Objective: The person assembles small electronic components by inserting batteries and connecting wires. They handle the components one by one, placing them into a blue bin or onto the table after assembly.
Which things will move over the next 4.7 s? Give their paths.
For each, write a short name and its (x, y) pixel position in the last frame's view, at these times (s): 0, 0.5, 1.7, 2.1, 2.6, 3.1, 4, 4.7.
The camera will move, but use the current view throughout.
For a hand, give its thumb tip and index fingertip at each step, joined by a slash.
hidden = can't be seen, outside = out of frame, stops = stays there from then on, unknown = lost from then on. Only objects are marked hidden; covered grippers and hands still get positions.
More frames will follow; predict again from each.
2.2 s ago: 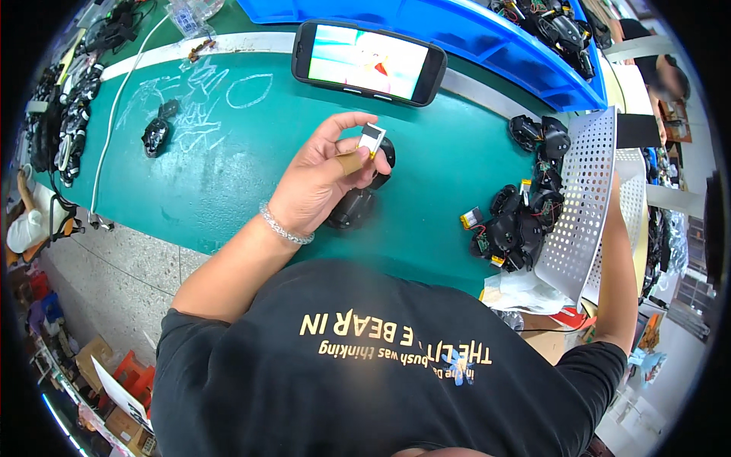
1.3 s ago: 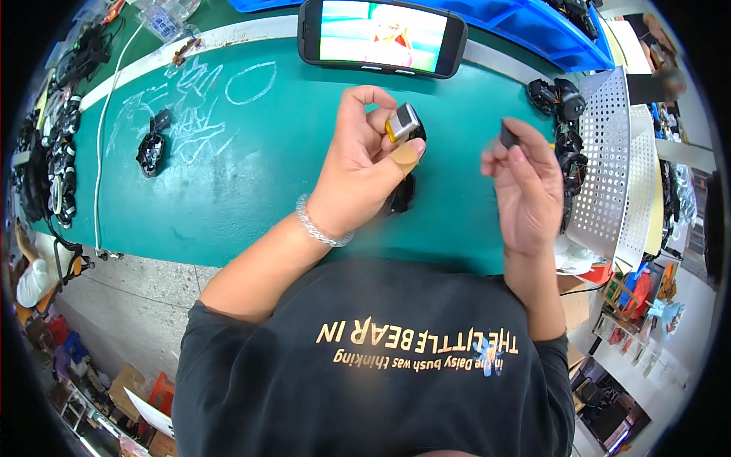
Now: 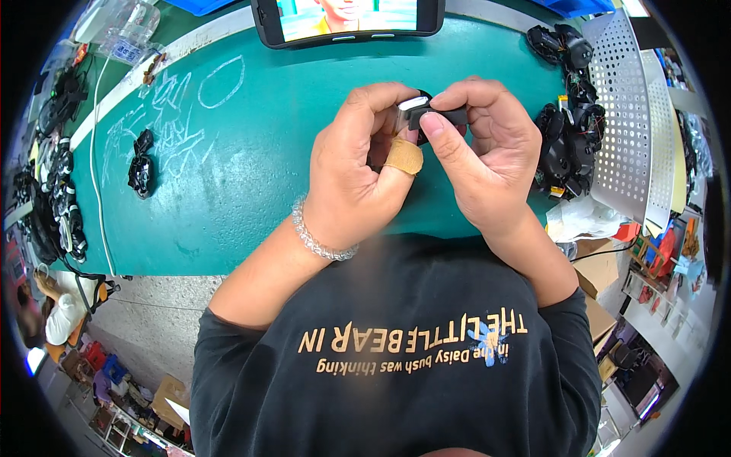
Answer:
black computer mouse assembly: (423, 137) (423, 137) (423, 137) (423, 137) (423, 137) (418, 147) (452, 158) (459, 168)
small silver battery: (412, 111) (415, 112) (431, 186) (436, 177) (445, 145) (483, 90) (502, 105) (469, 97)
black foam strip: (441, 119) (443, 120) (446, 194) (438, 184) (451, 149) (492, 88) hidden hidden
left hand: (411, 130)/(408, 94) (412, 136)/(408, 101) (417, 188)/(432, 179) (415, 178)/(423, 172) (414, 158)/(408, 122) (434, 131)/(452, 101) (429, 155)/(447, 118) (443, 159)/(460, 126)
right hand: (427, 120)/(436, 103) (426, 122)/(438, 100) (453, 181)/(461, 163) (442, 192)/(462, 165) (437, 159)/(449, 133) (467, 98)/(475, 91) (490, 111)/(497, 94) (473, 100)/(451, 85)

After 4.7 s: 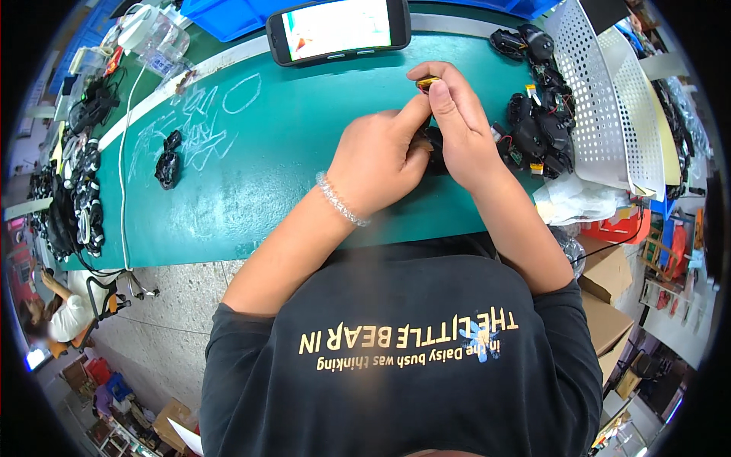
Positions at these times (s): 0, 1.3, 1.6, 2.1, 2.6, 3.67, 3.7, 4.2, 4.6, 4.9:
black computer mouse assembly: (432, 146) (389, 107) (384, 108) (389, 109) (401, 114) (391, 115) (392, 115) (403, 114) (420, 131) (425, 135)
small silver battery: (427, 83) (416, 87) (401, 88) (401, 91) (393, 88) (387, 92) (388, 93) (404, 104) (416, 126) (419, 133)
left hand: (419, 142)/(428, 112) (390, 110)/(372, 88) (391, 106)/(374, 88) (390, 110)/(380, 96) (388, 106)/(385, 94) (382, 107)/(384, 93) (383, 108)/(385, 93) (395, 117)/(400, 86) (398, 134)/(408, 101) (401, 137)/(413, 108)
right hand: (427, 83)/(414, 79) (406, 97)/(413, 86) (401, 99)/(407, 84) (401, 100)/(410, 91) (407, 88)/(410, 85) (402, 100)/(409, 93) (402, 100)/(409, 91) (411, 109)/(406, 94) (423, 131)/(419, 110) (428, 137)/(423, 116)

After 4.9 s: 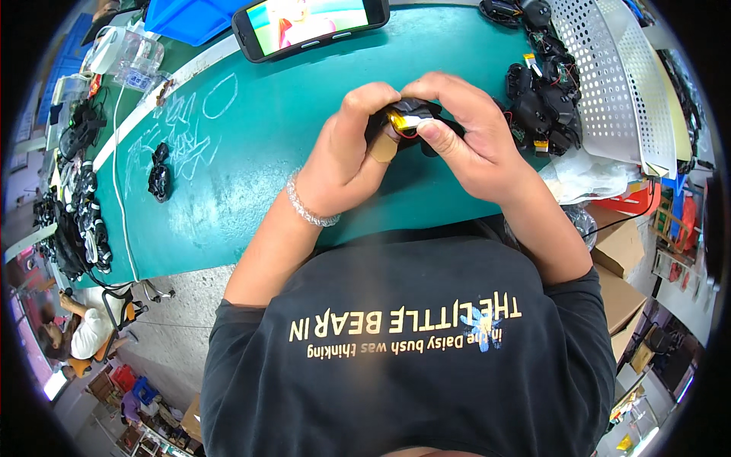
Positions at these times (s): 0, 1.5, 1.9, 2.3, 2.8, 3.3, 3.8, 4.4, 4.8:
black computer mouse assembly: (411, 123) (205, 120) (193, 133) stops
black computer mouse assembly: (513, 11) (513, 11) (513, 11) (499, 11) (443, 36) (474, 75) (425, 102) (420, 110) (408, 140)
small silver battery: hidden hidden hidden hidden (449, 119) (385, 108) (318, 104) (345, 96) (357, 96)
left hand: (387, 125)/(394, 94) (186, 165)/(188, 149) (338, 156)/(339, 141) (444, 137)/(445, 128) (387, 62)/(422, 73) (413, 93)/(432, 104) (344, 98)/(339, 87) (353, 91)/(371, 96) (360, 96)/(377, 100)
right hand: (414, 126)/(409, 101) (612, 47)/(611, 25) (591, 4)/outside (519, 12)/outside (466, 28)/(430, 13) (491, 25)/(462, 26) (464, 82)/(448, 60) (436, 98)/(438, 69) (420, 128)/(406, 114)

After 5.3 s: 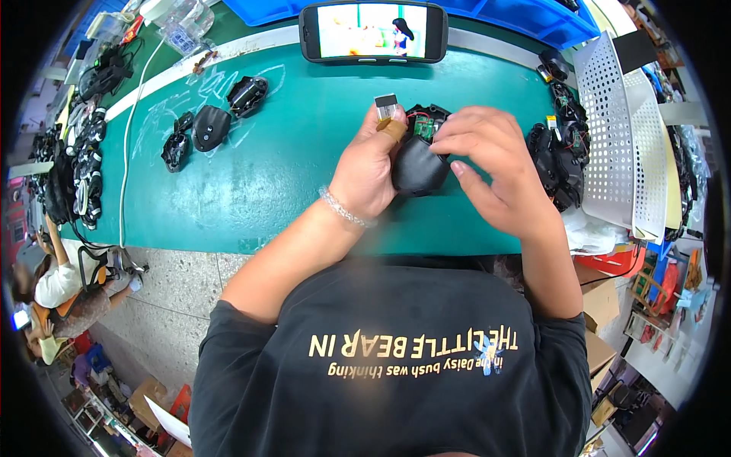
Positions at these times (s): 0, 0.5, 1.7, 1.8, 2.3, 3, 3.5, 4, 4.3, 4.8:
black computer mouse assembly: (423, 146) (444, 163) (400, 184) (406, 181) (420, 158) (419, 161) (424, 185) stops
small silver battery: (387, 109) (420, 127) (368, 109) (372, 106) (391, 110) (400, 109) (407, 112) stops
black foam strip: hidden hidden hidden hidden hidden (661, 71) (440, 117) (426, 120) stops
left hand: (399, 111)/(406, 108) (430, 132)/(440, 129) (367, 113)/(389, 123) (372, 112)/(398, 124) (386, 105)/(414, 122) (395, 107)/(418, 119) (412, 118)/(424, 116) (410, 129)/(410, 118) stops
right hand: (462, 159)/(449, 141) (446, 138)/(447, 132) (604, 119)/(600, 95) (598, 116)/(594, 96) (603, 107)/(601, 99) (674, 86)/(665, 69) (452, 120)/(450, 106) (421, 124)/(429, 112) stops

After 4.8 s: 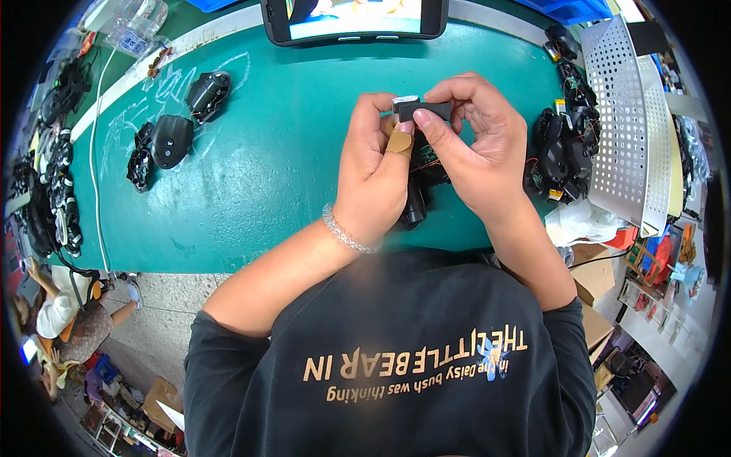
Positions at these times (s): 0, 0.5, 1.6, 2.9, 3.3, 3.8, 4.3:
black computer mouse assembly: (423, 174) (423, 174) (423, 174) (423, 174) (423, 174) (423, 174) (440, 184)
small silver battery: (405, 106) (404, 109) (423, 120) (449, 163) (452, 173) (456, 164) (472, 123)
black foam strip: (425, 112) (423, 113) (434, 124) (448, 154) (452, 165) (456, 158) (469, 150)
left hand: (410, 124)/(409, 105) (407, 125)/(404, 106) (422, 127)/(431, 119) (421, 165)/(436, 150) (426, 170)/(444, 160) (438, 173)/(444, 152) (446, 174)/(447, 150)
right hand: (424, 117)/(432, 99) (413, 118)/(429, 103) (440, 113)/(440, 110) (447, 191)/(454, 148) (456, 195)/(457, 160) (454, 178)/(467, 149) (489, 125)/(484, 115)

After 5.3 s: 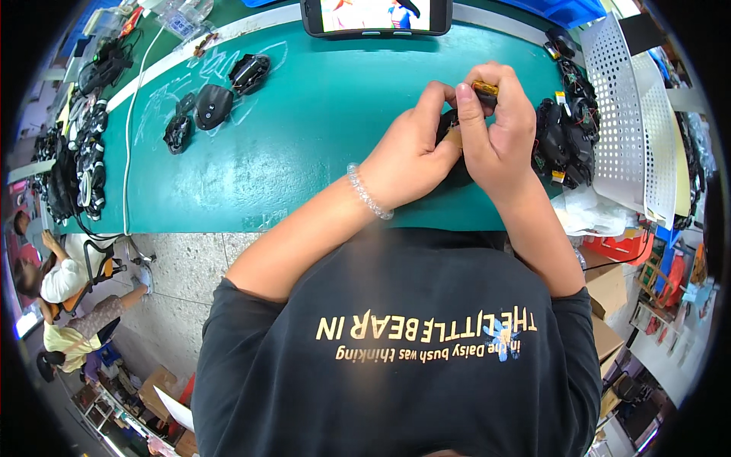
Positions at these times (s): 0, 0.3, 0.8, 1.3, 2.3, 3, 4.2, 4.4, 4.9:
black computer mouse assembly: (453, 146) (443, 132) (435, 116) (433, 119) (436, 124) (426, 122) (411, 102) (417, 106) (428, 111)
small silver battery: (485, 91) (471, 85) (453, 82) (448, 95) (443, 90) (433, 87) (414, 79) (422, 85) (436, 103)
black foam strip: (488, 101) (472, 93) (465, 96) (458, 100) (448, 94) hidden hidden hidden hidden
left hand: (465, 130)/(459, 106) (447, 118)/(437, 99) (432, 106)/(425, 90) (433, 105)/(429, 96) (434, 108)/(435, 101) (423, 97)/(430, 94) (421, 107)/(412, 81) (426, 109)/(418, 84) (432, 120)/(423, 94)
right hand: (455, 88)/(470, 86) (443, 89)/(469, 72) (447, 93)/(453, 79) (443, 105)/(448, 87) (454, 99)/(458, 88) (441, 95)/(444, 91) (428, 84)/(435, 86) (438, 93)/(445, 90) (436, 110)/(437, 92)

